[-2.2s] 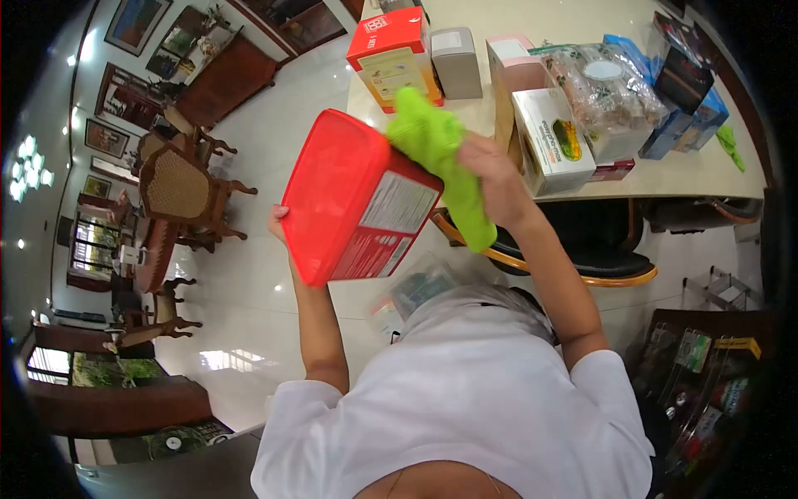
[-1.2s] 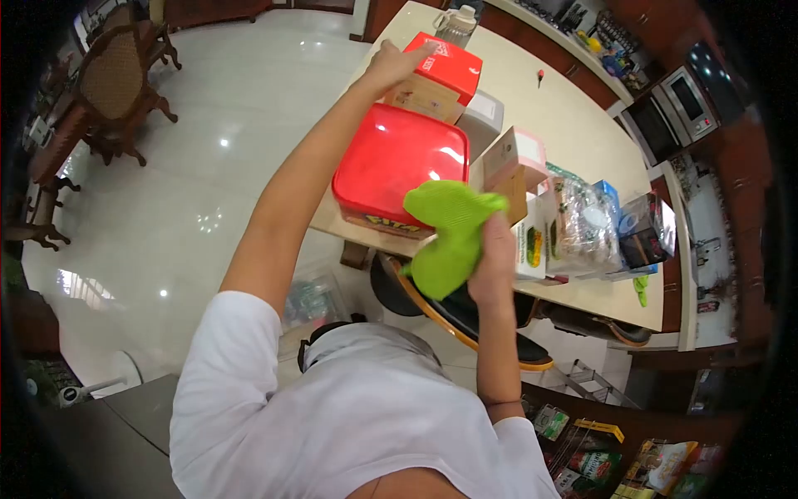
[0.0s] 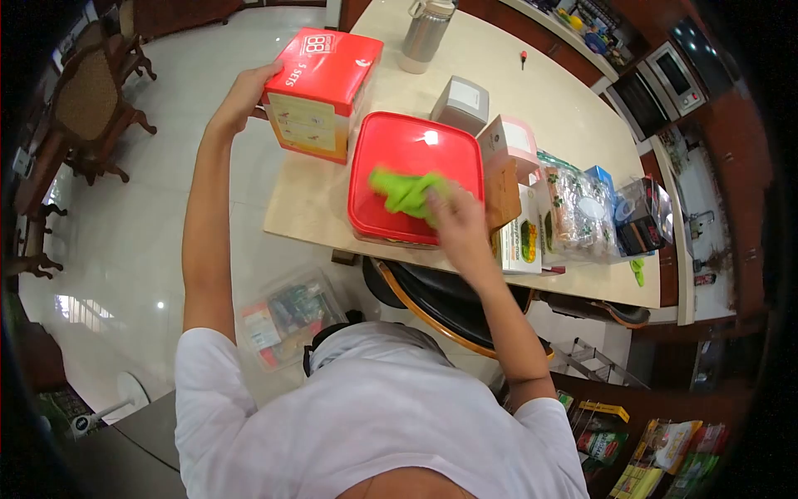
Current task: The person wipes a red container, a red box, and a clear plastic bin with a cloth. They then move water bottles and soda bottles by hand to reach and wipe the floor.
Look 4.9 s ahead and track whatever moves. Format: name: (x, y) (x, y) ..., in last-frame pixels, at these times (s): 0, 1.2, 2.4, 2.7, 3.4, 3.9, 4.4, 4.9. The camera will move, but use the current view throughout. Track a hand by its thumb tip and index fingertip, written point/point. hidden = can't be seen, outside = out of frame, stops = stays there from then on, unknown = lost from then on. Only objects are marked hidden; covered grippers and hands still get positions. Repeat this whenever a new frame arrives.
red Kitchen 88 cardboard box: (320, 95) (315, 107) (296, 142) (297, 158) (300, 128) (300, 142) (312, 144) (317, 154)
green microfiber cloth: (409, 192) (311, 107) (268, 138) (284, 111) (280, 177) (267, 183) (281, 190) (282, 108)
left hand: (279, 57)/(288, 77) (248, 123)/(262, 109) (255, 105)/(265, 86) (255, 86)/(272, 71) (307, 175)/(277, 153) (290, 169)/(246, 169) (270, 175)/(262, 170) (275, 64)/(292, 73)
right hand: (420, 194)/(420, 180) (268, 146)/(264, 110) (340, 79)/(355, 59) (328, 85)/(336, 68) (328, 75)/(341, 58) (344, 61)/(354, 47) (337, 79)/(342, 69) (338, 85)/(348, 63)

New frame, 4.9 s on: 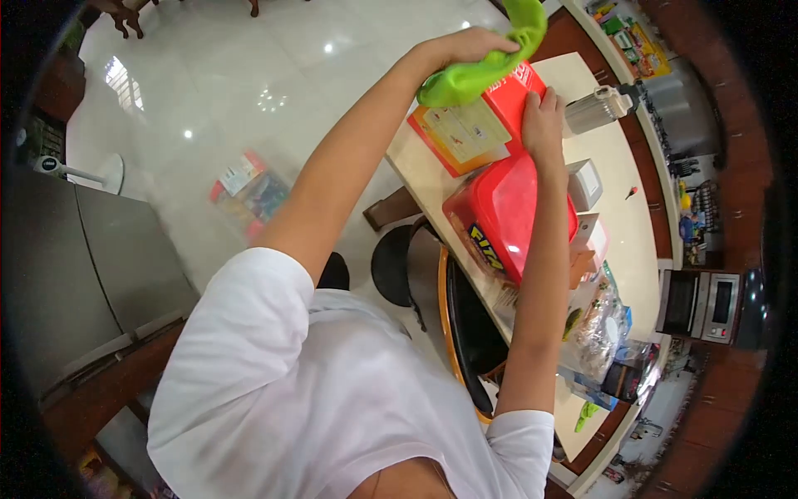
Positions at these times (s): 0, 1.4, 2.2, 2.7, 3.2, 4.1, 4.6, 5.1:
red Kitchen 88 cardboard box: (480, 119) (491, 106) (493, 70) (487, 51) (497, 56) (495, 69) (486, 89) (486, 114)
green microfiber cloth: (486, 65) (479, 87) (533, 103) (503, 79) (505, 87) (475, 106) (450, 161) (432, 150)
left hand: (515, 35)/(513, 52) (501, 61)/(503, 72) (499, 50)/(508, 35) (467, 22)/(486, 17) (487, 43)/(512, 36) (468, 29)/(497, 29) (497, 67)/(521, 67) (517, 133)/(543, 130)
right hand: (527, 90)/(542, 83) (544, 94)/(566, 87) (565, 85)/(550, 86) (510, 85)/(517, 78) (545, 104)/(561, 103) (492, 115)/(521, 126) (471, 139)/(469, 134) (445, 132)/(460, 138)

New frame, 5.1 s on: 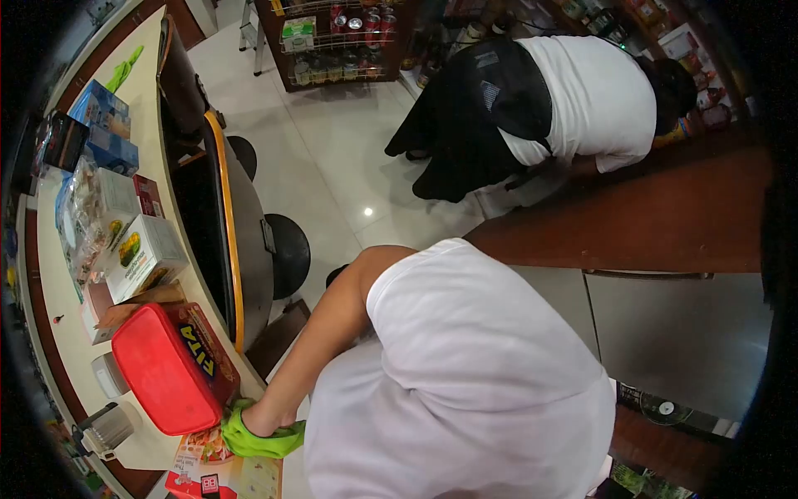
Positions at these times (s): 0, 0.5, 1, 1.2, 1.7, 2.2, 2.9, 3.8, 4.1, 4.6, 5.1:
red Kitchen 88 cardboard box: (222, 472) (214, 480) (216, 487) (220, 457) (228, 445) (228, 445) (230, 449) (214, 433) (214, 433) hidden hidden
green microfiber cloth: (259, 434) (273, 439) (236, 352) (205, 350) (134, 350) outside (292, 493) (439, 427) (446, 391) (422, 320) (412, 311)
left hand: (188, 449)/(163, 445) outside outside (253, 488)/(210, 486) (237, 488)/(204, 472) (117, 424)/(110, 438) (251, 475)/(196, 461) outside (395, 384)/(394, 368) (393, 323)/(386, 310) (393, 316)/(392, 311)
right hand: (251, 450)/(236, 444) (276, 444)/(262, 444) (215, 342)/(198, 319) (196, 355)/(184, 332) (112, 350)/(107, 332) outside (278, 498)/(276, 473) (433, 419)/(437, 413) (447, 388)/(456, 382) (407, 327)/(415, 316) (396, 309)/(405, 301)

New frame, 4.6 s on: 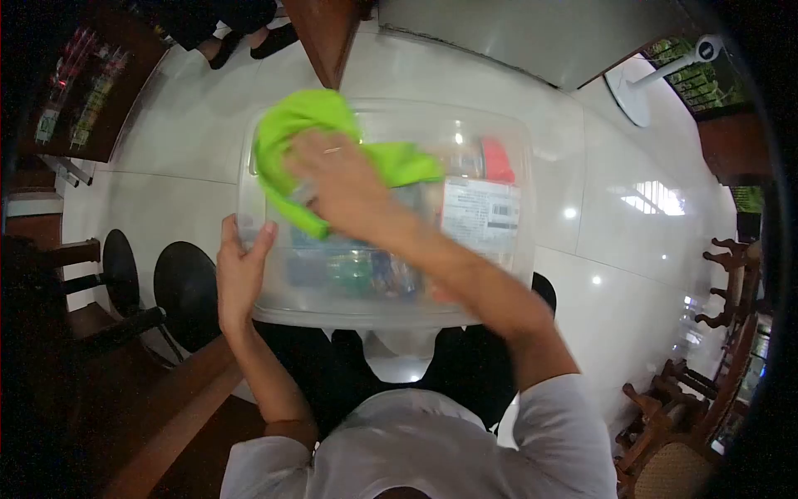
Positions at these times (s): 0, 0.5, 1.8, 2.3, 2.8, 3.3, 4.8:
green microfiber cloth: (322, 150) (276, 156) (303, 127) (487, 135) (286, 139) (283, 118) (263, 123)
clear plastic storage bin: (389, 215) (384, 215) (389, 220) (382, 213) (369, 217) stops
left hand: (272, 221)/(248, 213) (243, 208)/(256, 204) (241, 205)/(255, 221) (244, 206)/(255, 224) (246, 206)/(251, 230) (248, 204)/(258, 226) (248, 208)/(258, 222)
right hand: (309, 199)/(290, 156) (240, 189)/(231, 152) (261, 166)/(264, 141) (459, 137)/(481, 108) (277, 146)/(259, 121) (262, 127)/(265, 110) (271, 113)/(252, 103)

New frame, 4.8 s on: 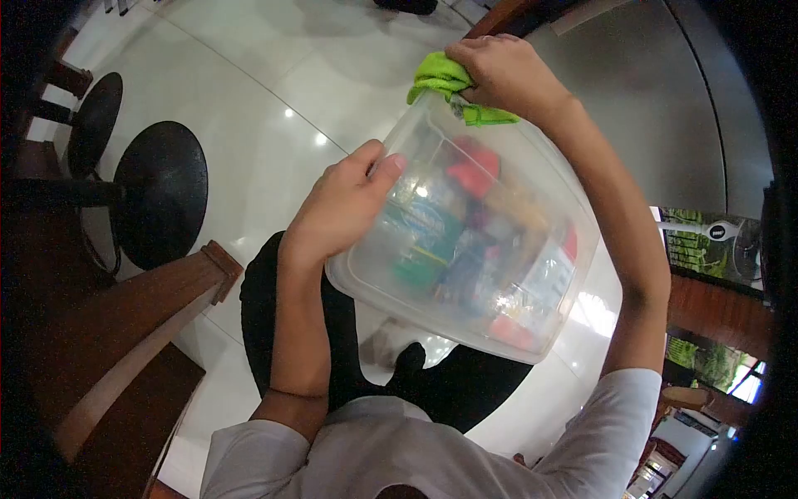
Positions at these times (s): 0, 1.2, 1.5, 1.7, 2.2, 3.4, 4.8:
green microfiber cloth: (449, 85) (550, 162) (583, 228) (520, 179) (585, 244) (583, 245) (465, 299)
clear plastic storage bin: (464, 231) (471, 216) (483, 219) (494, 233) (497, 250) (489, 254) (489, 256)
left hand: (398, 156)/(379, 174) (404, 142)/(384, 171) (401, 148)/(392, 170) (393, 146)/(382, 165) (386, 150)/(377, 172) (386, 165)/(358, 146) (466, 327)/(454, 320)
right hand: (464, 84)/(457, 60) (549, 197)/(546, 169) (565, 251)/(575, 229) (468, 209)/(481, 163) (579, 270)/(586, 264) (568, 250)/(577, 236) (548, 297)/(580, 272)

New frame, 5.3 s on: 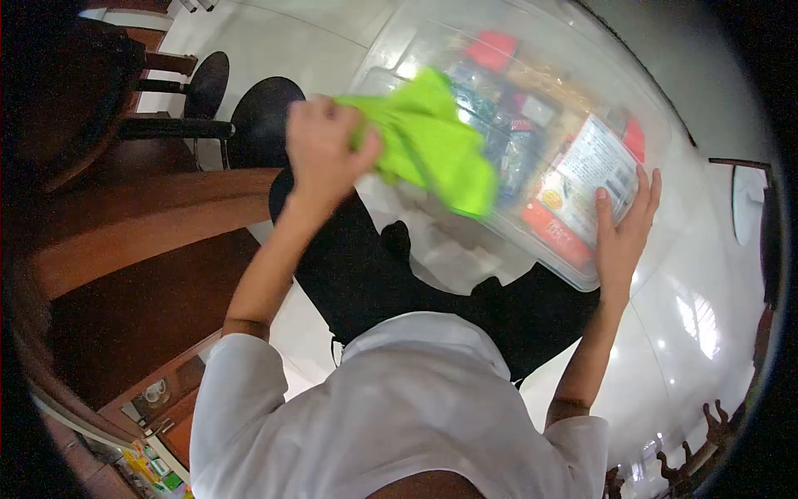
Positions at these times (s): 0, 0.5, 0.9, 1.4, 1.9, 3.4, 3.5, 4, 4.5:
green microfiber cloth: (418, 140) (394, 108) (392, 98) (401, 83) (496, 158) (386, 102) (391, 98) (558, 204) (553, 198)
left hand: (370, 127)/(354, 117) (359, 86)/(343, 62) (360, 100)/(353, 79) (370, 78)/(358, 46) (540, 236)/(552, 172) (376, 117)/(364, 102) (386, 119)/(376, 106) (592, 234)/(596, 219) (588, 259)/(601, 244)
right hand: (605, 187)/(642, 163) (604, 186)/(639, 166) (602, 186)/(640, 164) (601, 185)/(640, 165) (602, 186)/(639, 162) (603, 184)/(640, 163) (606, 181)/(640, 162) (687, 237)/(662, 187) unknown

